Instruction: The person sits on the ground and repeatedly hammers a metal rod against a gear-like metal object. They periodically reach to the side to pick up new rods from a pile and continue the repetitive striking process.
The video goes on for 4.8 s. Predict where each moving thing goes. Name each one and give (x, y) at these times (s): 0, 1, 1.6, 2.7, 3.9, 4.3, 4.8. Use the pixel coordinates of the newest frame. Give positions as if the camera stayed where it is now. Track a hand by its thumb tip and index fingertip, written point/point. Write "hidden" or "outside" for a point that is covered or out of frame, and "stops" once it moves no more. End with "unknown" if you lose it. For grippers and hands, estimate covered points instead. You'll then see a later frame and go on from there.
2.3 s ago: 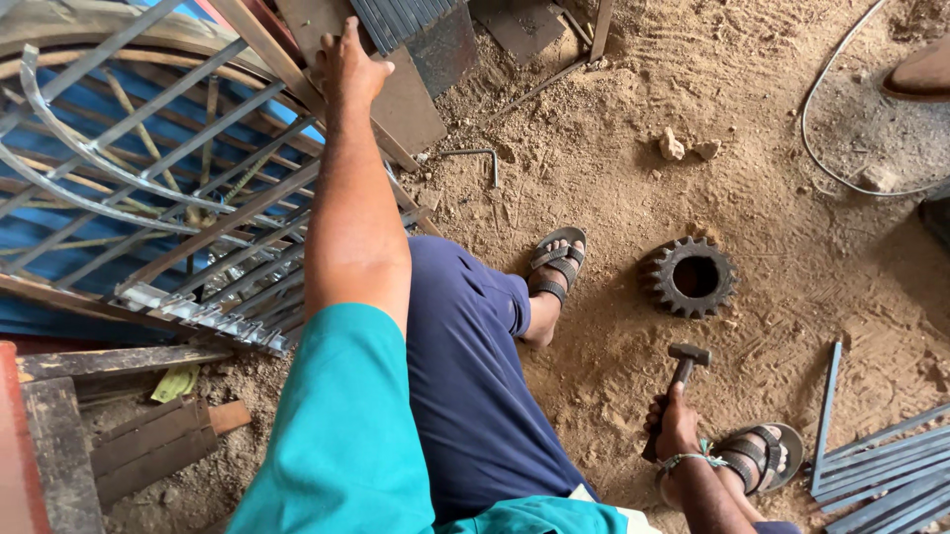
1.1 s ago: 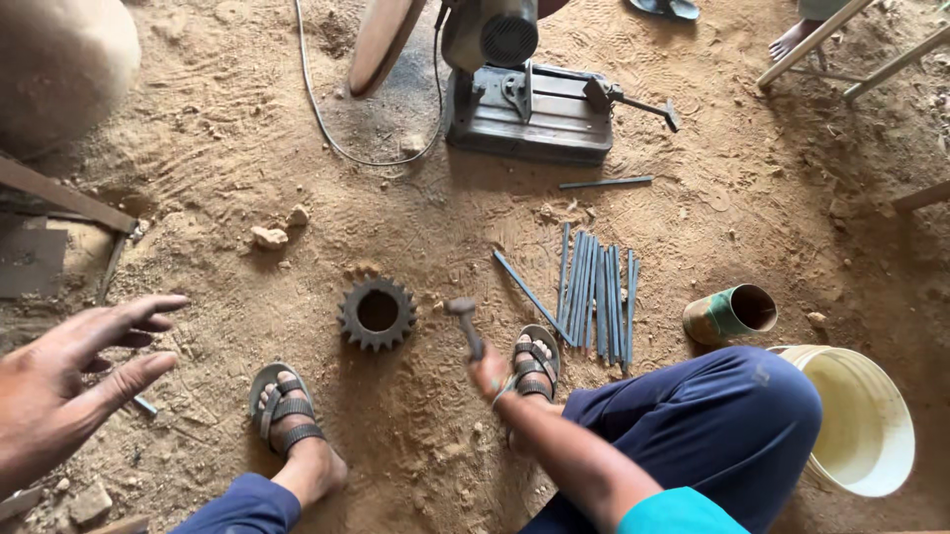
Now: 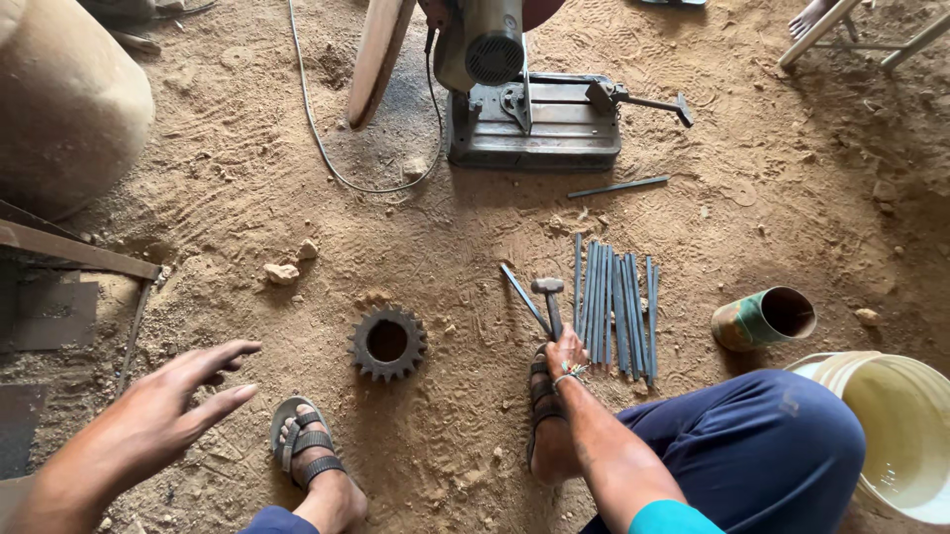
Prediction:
small hammer: (554, 311) (452, 410) (452, 354) (434, 319) (448, 319) (430, 335) (433, 336)
short gray metal rod: (525, 300) (431, 372) (426, 369) stops
left hand: (262, 391)/(253, 348) (435, 405)/(429, 404) (414, 409)/(417, 411) (407, 414)/(409, 414) (400, 421)/(398, 413) (404, 422)/(402, 413) (399, 410)/(405, 412)
right hand: (553, 340)/(558, 329) (433, 425)/(445, 423) (446, 369)/(454, 375) (442, 348)/(443, 342) (451, 348)/(456, 347) (442, 353)/(451, 353) (440, 357)/(442, 363)

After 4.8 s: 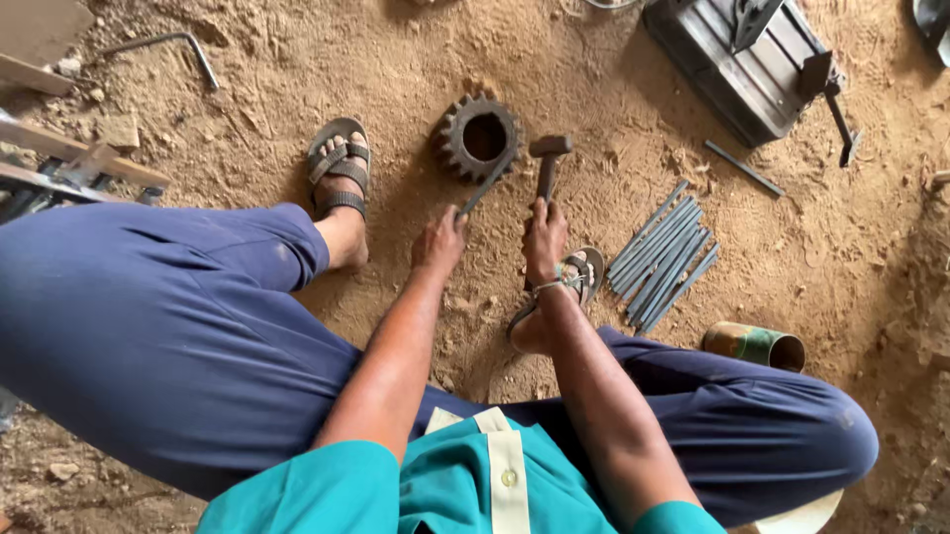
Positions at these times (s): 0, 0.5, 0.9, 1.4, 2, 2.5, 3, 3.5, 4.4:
small hammer: (546, 175) (529, 172) (543, 173) (554, 159) (547, 172) (558, 151) (548, 165) (539, 175) (528, 170)
left hand: (461, 213)/(457, 217) (457, 215)/(452, 218) (459, 213)/(453, 212) (456, 213)/(449, 209) (450, 219)/(446, 213) (448, 214)/(444, 200) (442, 208)/(439, 214) (441, 214)/(441, 205) (458, 207)/(452, 211)
right hand: (540, 200)/(531, 205) (535, 199)/(531, 205) (542, 196)/(538, 202) (544, 193)/(538, 196) (545, 195)/(536, 199) (553, 186)/(551, 186) (536, 199)/(536, 200) (537, 202)/(536, 205) (535, 189)/(541, 183)

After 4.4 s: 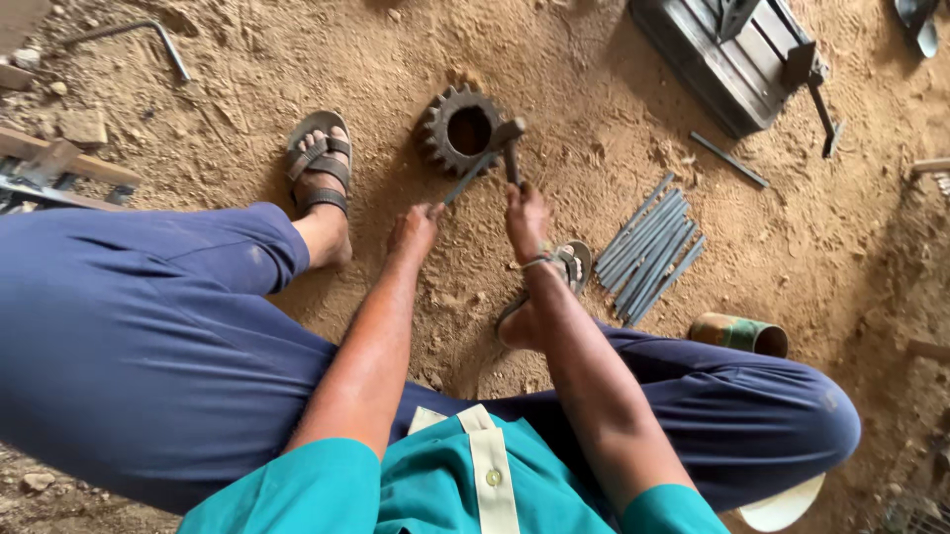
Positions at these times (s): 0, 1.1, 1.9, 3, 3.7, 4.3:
small hammer: (511, 160) (508, 159) (509, 155) (548, 163) (561, 180) (539, 161)
short gray metal rod: (459, 187) (458, 179) (461, 177) (493, 148) (493, 147) (472, 174)
left hand: (441, 201)/(436, 204) (437, 199)/(433, 211) (439, 201)/(439, 217) (479, 184)/(469, 177) (478, 196)/(488, 187) (453, 196)/(454, 203)
right hand: (519, 180)/(525, 173) (512, 188)/(518, 179) (515, 184)/(516, 181) (544, 182)/(536, 186) (553, 192)/(547, 194) (534, 186)/(535, 184)

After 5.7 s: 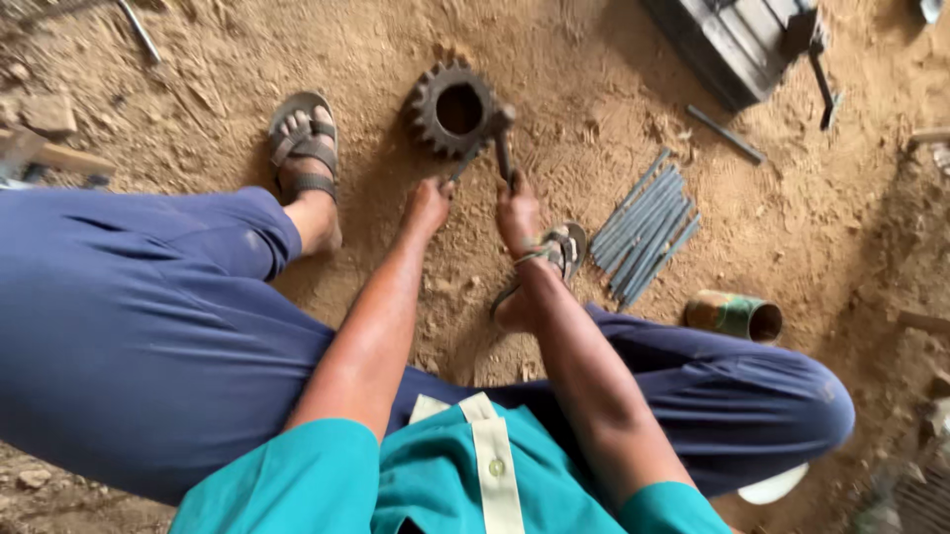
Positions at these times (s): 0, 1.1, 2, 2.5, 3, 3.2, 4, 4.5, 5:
small hammer: (503, 151) (535, 135) (531, 134) (527, 139) (527, 150) (531, 136) (529, 138) (507, 149) (528, 164)
left hand: (454, 176)/(451, 177) (455, 179)/(446, 174) (443, 187)/(439, 176) (441, 184)/(440, 181) (442, 182)/(436, 171) (435, 176)/(435, 178) (439, 172)/(438, 177) (434, 171)/(436, 188) (441, 184)/(442, 186)
right hand: (511, 171)/(517, 163) (521, 176)/(530, 164) (526, 167)/(528, 159) (516, 178)/(525, 165) (521, 178)/(529, 172) (524, 168)/(529, 160) (517, 176)/(527, 171) (509, 173)/(514, 166) (522, 185)/(523, 182)

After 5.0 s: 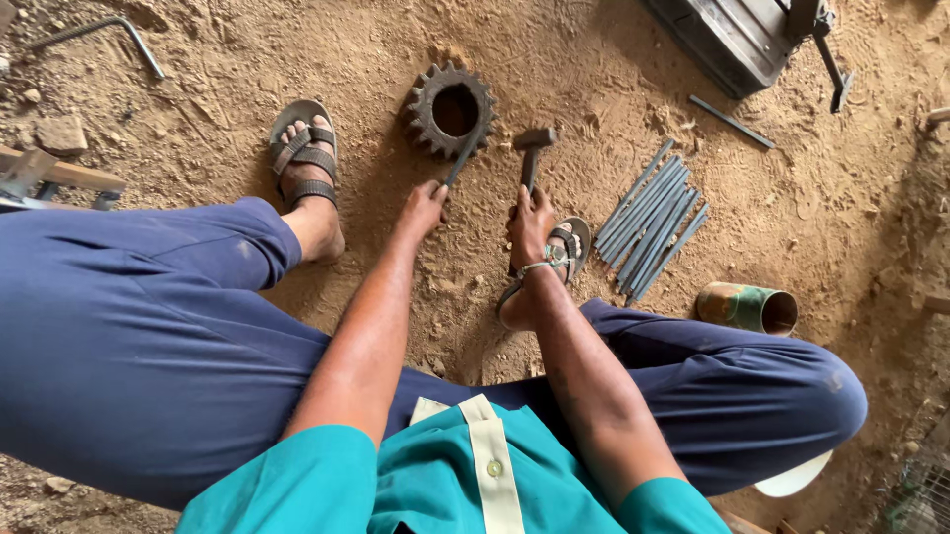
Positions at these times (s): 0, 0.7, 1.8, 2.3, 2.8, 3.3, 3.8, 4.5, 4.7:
small hammer: (530, 168) (510, 149) (503, 167) (501, 164) stops
short gray metal rod: (460, 163) (462, 160) hidden hidden outside outside outside hidden hidden
right hand: (524, 189)/(526, 186) (505, 177)/(508, 173) (501, 184)/(498, 186) (499, 180)/(492, 186) (496, 174)/(488, 179) stops

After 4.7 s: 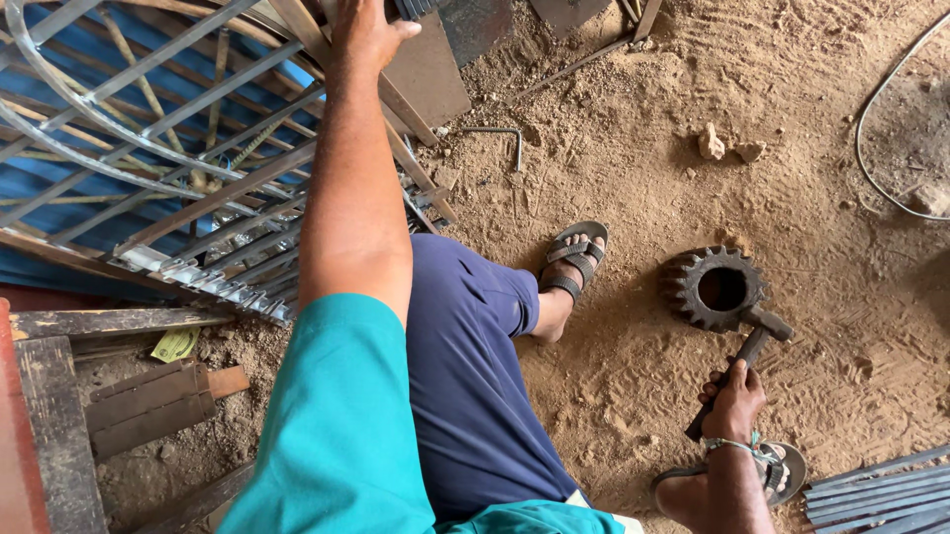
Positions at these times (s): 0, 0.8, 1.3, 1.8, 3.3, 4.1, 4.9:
small hammer: (751, 350) (723, 359) (700, 403) (712, 428) (620, 461) (641, 415) (702, 422)
short gray metal rod: (931, 499) (931, 499) (931, 499) (931, 499) outside (684, 343) (801, 342)
left hand: (416, 29)/outside (627, 102)/(621, 10) (727, 456)/(736, 416) (681, 469)/(672, 463) (629, 482)/(621, 475) (683, 393)/(676, 417) (731, 379)/(727, 379)
right hand: (742, 360)/(728, 361) (705, 365)/(698, 374) (695, 394)/(682, 390) (754, 427)/(751, 434) (805, 514)/(795, 505) (678, 421)/(679, 416) (706, 416)/(699, 414)

